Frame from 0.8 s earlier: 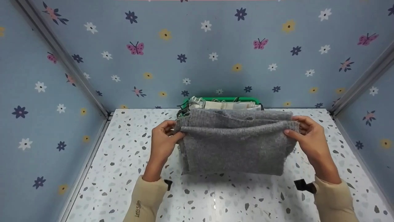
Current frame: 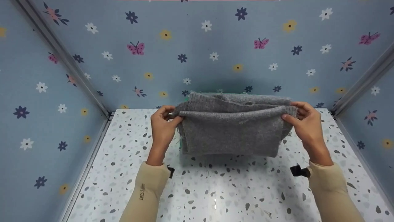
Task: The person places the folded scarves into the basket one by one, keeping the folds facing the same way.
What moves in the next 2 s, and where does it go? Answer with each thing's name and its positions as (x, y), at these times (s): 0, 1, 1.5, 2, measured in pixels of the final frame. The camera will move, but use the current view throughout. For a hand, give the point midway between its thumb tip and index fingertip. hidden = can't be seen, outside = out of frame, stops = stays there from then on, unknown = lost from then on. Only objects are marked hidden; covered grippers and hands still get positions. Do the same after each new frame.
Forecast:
folded gray wool scarf: (234, 126) (228, 117) (228, 120) (227, 120)
left hand: (176, 110) (175, 97) (178, 101) (185, 107)
right hand: (281, 107) (273, 94) (265, 96) (258, 102)

